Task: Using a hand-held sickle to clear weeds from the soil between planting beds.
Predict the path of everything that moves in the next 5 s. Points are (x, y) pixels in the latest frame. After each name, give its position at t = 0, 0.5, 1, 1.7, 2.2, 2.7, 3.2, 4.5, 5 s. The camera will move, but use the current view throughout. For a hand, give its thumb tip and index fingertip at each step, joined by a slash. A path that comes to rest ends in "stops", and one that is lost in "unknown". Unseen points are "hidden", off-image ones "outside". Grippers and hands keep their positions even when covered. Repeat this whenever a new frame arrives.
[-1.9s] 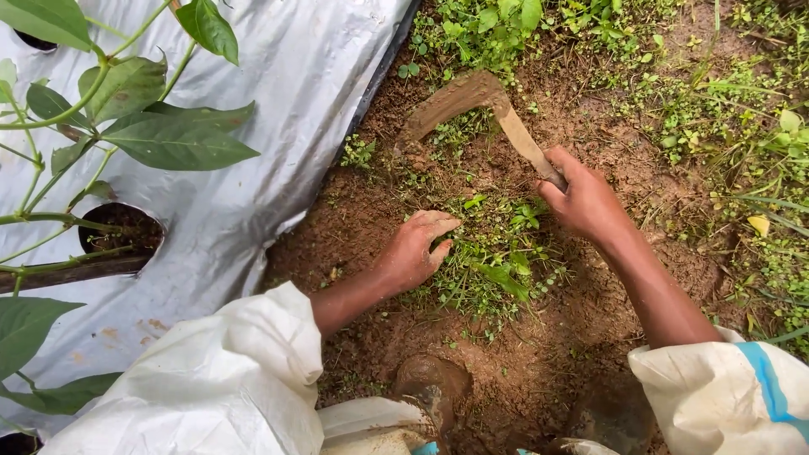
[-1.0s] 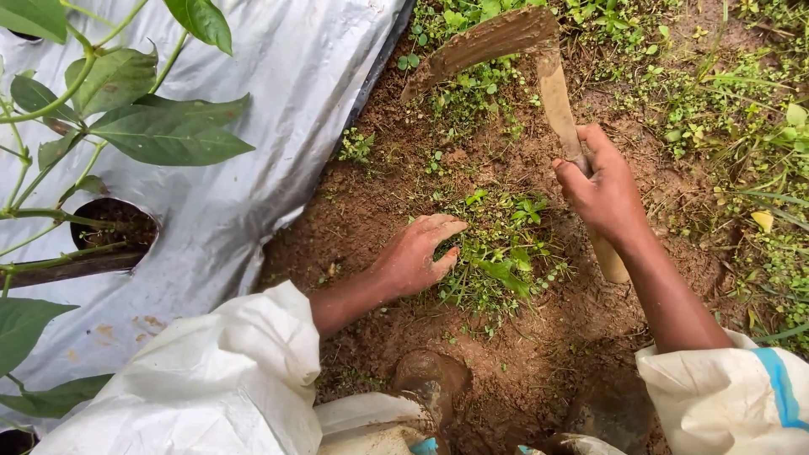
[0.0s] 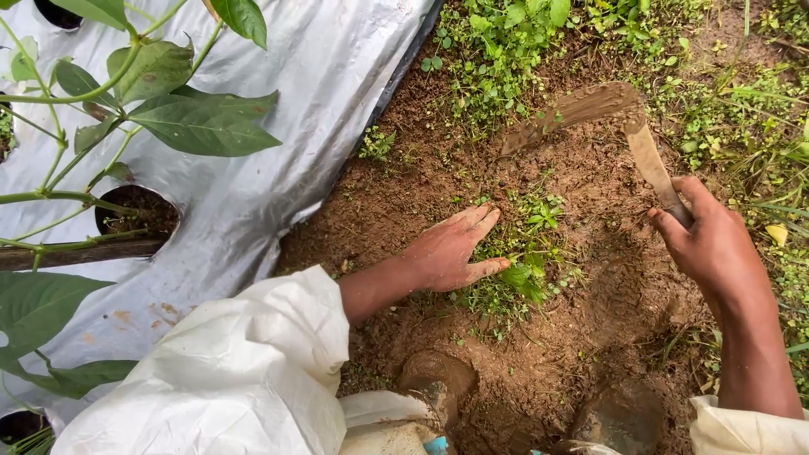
wooden-handled sickle: (648, 159) (646, 185) (644, 185) (641, 183) (672, 161) (682, 159) (647, 174) (606, 161) (609, 167)
left hand: (508, 263)/(496, 207) (378, 167)/(386, 119) (374, 146)/(377, 126) (482, 238)/(498, 211) (477, 245)/(490, 210) (468, 214)/(476, 191) (480, 157)/(521, 138) (466, 72)/(485, 77) (453, 70)/(473, 72)
right hand: (655, 219)/(659, 201) (662, 238)/(674, 201) (659, 239)/(675, 202) (652, 236)/(670, 203) (664, 209)/(668, 193) (669, 207)/(671, 189) (638, 219)/(642, 203) (592, 209)/(594, 195) (600, 218)/(601, 204)

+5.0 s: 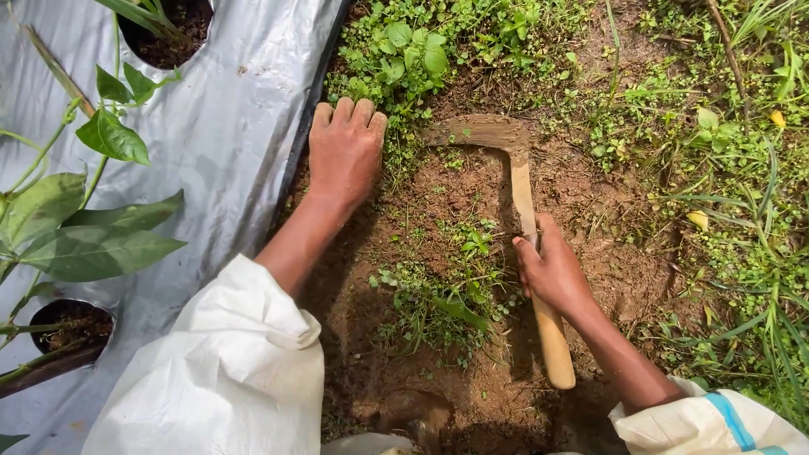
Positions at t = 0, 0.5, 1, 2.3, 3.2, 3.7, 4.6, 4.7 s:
wooden-handled sickle: (522, 193) (500, 168) (511, 164) (494, 172) (500, 131) (491, 133) (511, 138) (480, 165)
left hand: (355, 132)/(374, 130) (351, 136)/(368, 135) (343, 157)/(366, 145) (346, 167)/(369, 167) (355, 188)/(376, 176) (370, 210)/(386, 194) (381, 221)/(388, 208) (382, 223)/(388, 210)
right hand: (522, 245)/(524, 228) (502, 221)/(501, 202) (513, 215)/(510, 199) (499, 229)/(510, 198) (497, 189)/(496, 171) (502, 190)/(499, 166) (507, 196)/(508, 172) (505, 219)/(505, 194)

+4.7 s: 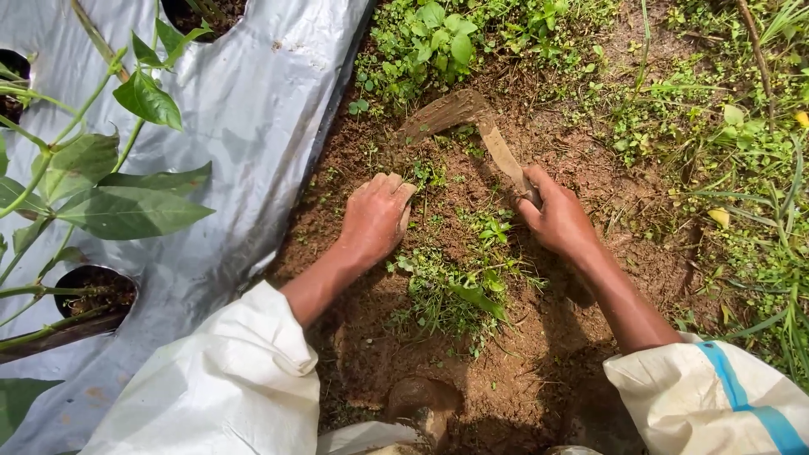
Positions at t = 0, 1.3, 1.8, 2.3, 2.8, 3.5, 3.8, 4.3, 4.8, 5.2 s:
wooden-handled sickle: (503, 154) (534, 202) (534, 210) (563, 165) (571, 160) (536, 166) (571, 139) (555, 143) (537, 147) (557, 138)
left hand: (403, 207)/(410, 194) (411, 229)/(416, 211) (460, 262)/(449, 213) (451, 261)/(444, 220) (449, 257)/(444, 223) (444, 259)/(442, 226) (445, 257)/(443, 220) (443, 259)/(441, 226) (442, 256)/(439, 220) (445, 264)/(440, 222)
right hand: (526, 210)/(527, 185) (560, 263)/(561, 224) (574, 261)/(565, 232) (583, 220)/(580, 198) (564, 213)/(574, 185) (547, 217)/(555, 192) (565, 193)/(571, 170) (552, 196)/(555, 179) (541, 199)/(546, 182) (556, 193)/(560, 173)

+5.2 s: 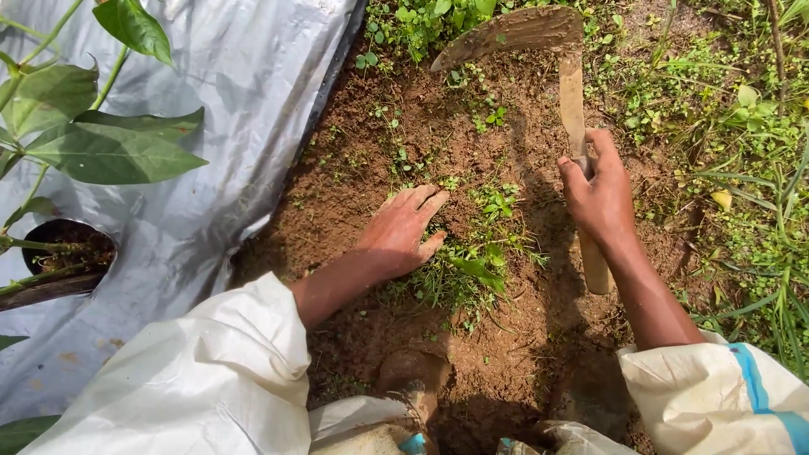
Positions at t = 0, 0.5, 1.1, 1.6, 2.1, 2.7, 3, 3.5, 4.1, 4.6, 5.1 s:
wooden-handled sickle: (571, 106) (551, 179) (576, 168) (572, 173) (569, 170) (572, 170) (571, 171) (587, 149) (529, 134) (531, 150) (532, 166)
left hand: (449, 233)/(444, 191) (459, 237)/(453, 177) (447, 229)/(447, 181) (386, 111)/(396, 118) (374, 100)/(364, 122) (388, 107)/(386, 81) (381, 110)/(379, 135) (428, 227)/(435, 199) (421, 238)/(430, 210) (424, 240)/(432, 207) (433, 239)/(426, 188)
right hand: (566, 164)/(572, 144) (575, 229)/(577, 196) (590, 218)/(594, 196) (584, 223)/(590, 202) (581, 221)/(588, 199) (584, 221)/(592, 194) (582, 223)/(594, 191) (589, 203)/(602, 171) (553, 192)/(553, 161) (557, 194)/(551, 179) (560, 214)/(562, 176)

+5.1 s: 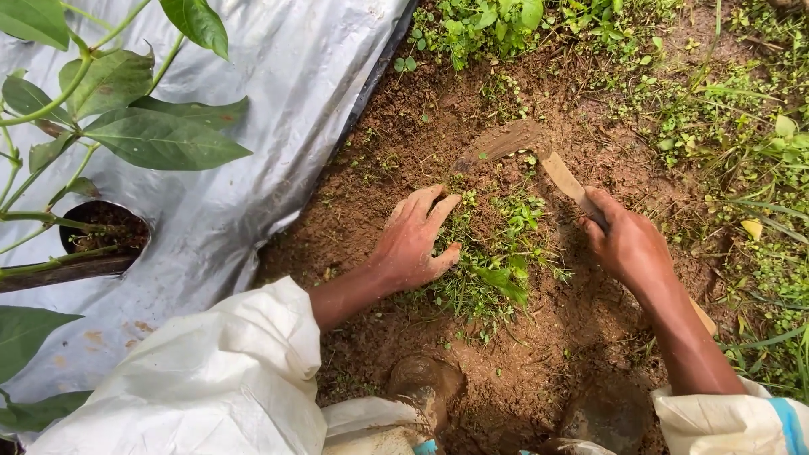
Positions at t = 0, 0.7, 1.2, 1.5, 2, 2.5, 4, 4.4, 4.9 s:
wooden-handled sickle: (564, 179) (553, 167) (573, 174) (573, 168) (577, 226) (681, 199) (656, 101) (636, 129) (592, 172)
left hand: (460, 245)/(457, 195) (479, 243)/(460, 192) (481, 248)/(463, 196) (473, 238)/(459, 190) (480, 246)/(466, 199) (478, 220)/(469, 185) (455, 120)/(482, 94) (467, 107)/(483, 104) (474, 151)/(484, 139)
right hand: (590, 229)/(593, 192) (583, 224)/(585, 186) (588, 233)/(599, 200) (582, 228)/(594, 199) (594, 285)/(601, 251) (667, 254)/(686, 225) (632, 161)/(658, 130) (618, 183)/(639, 156) (599, 232)/(610, 203)

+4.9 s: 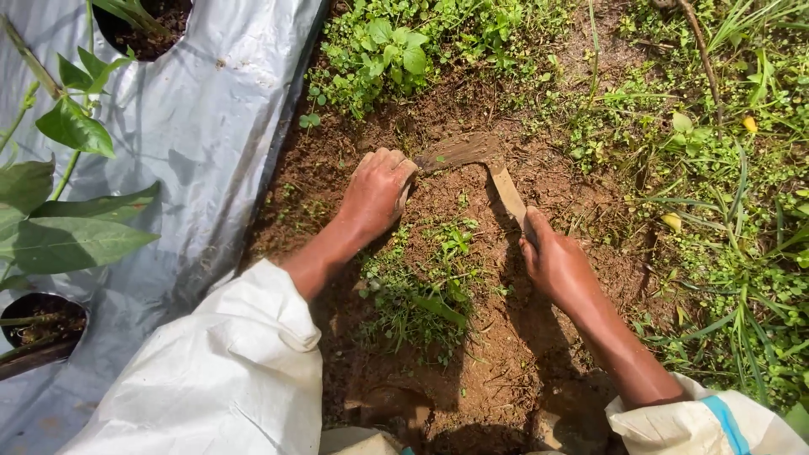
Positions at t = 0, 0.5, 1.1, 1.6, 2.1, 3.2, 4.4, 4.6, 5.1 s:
wooden-handled sickle: (508, 193) (503, 247) (572, 220) (599, 221) stops
left hand: (400, 186)/(408, 173) (420, 269)/(410, 238) (423, 255)/(410, 234) (396, 150)/(397, 119) (397, 146)/(399, 143) (389, 137)/(394, 124) (383, 151)/(389, 145) (404, 207)/(409, 206) (424, 268)/(418, 243)
right hand: (521, 251)/(531, 220) (523, 311)/(525, 274) (563, 285)/(583, 253) (591, 278)/(608, 251) (595, 275)/(612, 249) (593, 275)/(609, 250) (589, 277)/(606, 250) (589, 278)/(607, 249) (591, 278)/(609, 243)

